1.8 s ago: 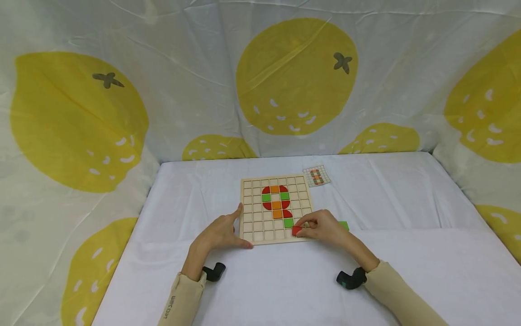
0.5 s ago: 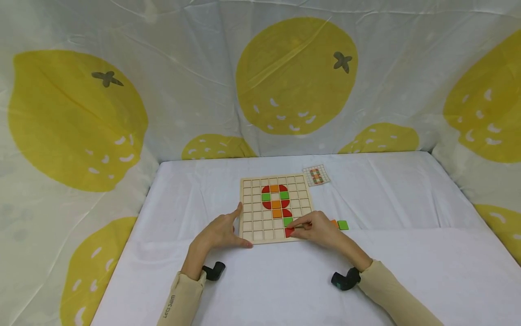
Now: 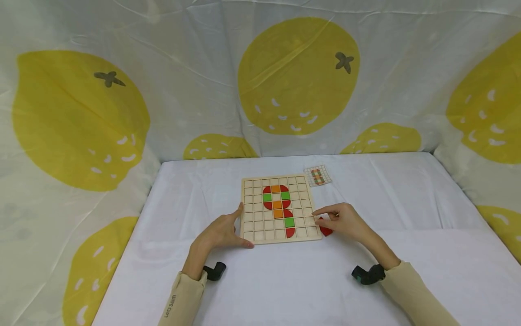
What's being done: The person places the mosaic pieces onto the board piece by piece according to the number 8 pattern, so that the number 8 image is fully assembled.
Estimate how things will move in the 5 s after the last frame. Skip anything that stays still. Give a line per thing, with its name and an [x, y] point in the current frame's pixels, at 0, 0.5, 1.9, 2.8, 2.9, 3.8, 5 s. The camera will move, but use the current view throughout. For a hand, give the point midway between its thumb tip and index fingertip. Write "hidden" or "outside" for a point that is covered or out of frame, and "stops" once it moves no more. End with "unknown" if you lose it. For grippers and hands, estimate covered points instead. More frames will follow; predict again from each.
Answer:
orange square tile: [334, 224] [334, 224] [331, 220] [289, 231] [284, 232] stops
right hand: [309, 221] [328, 224] [330, 222] [286, 233] [282, 235] [277, 236] [318, 217]

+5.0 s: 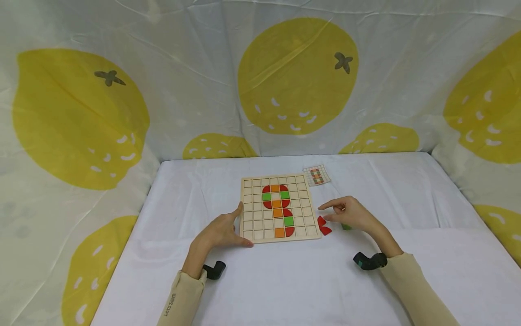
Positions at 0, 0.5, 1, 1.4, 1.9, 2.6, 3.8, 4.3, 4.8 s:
red quarter-circle tile: [322, 221] [322, 216] [322, 214] [305, 210] [274, 214] [269, 214] stops
right hand: [317, 216] [319, 219] [320, 216] [302, 212] [270, 215] [264, 214] [269, 214] [305, 212] [334, 218]

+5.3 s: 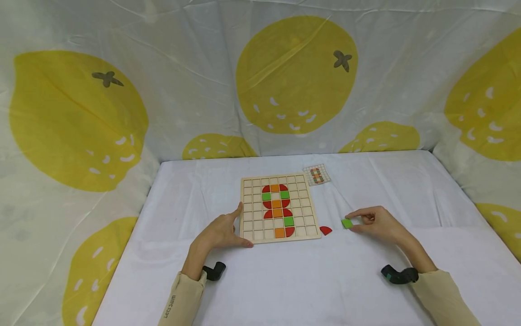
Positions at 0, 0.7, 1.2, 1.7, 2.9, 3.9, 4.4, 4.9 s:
green square tile: [347, 223] [341, 218] [324, 213] [287, 218] [273, 223] [268, 223] stops
right hand: [345, 226] [340, 221] [321, 216] [283, 221] [268, 224] [265, 224] [299, 219] [324, 229]

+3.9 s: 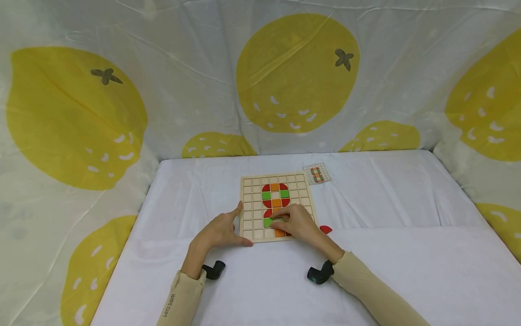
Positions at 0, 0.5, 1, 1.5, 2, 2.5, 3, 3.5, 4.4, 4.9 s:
red quarter-circle tile: [326, 229] [326, 229] [326, 229] [325, 228] [325, 226] [325, 221] [322, 220] [322, 219] [299, 220] [271, 232]
right hand: [265, 224] [299, 218] [324, 228] [319, 232] [319, 228] [324, 223] [317, 223] [320, 222] [295, 224] [267, 235]

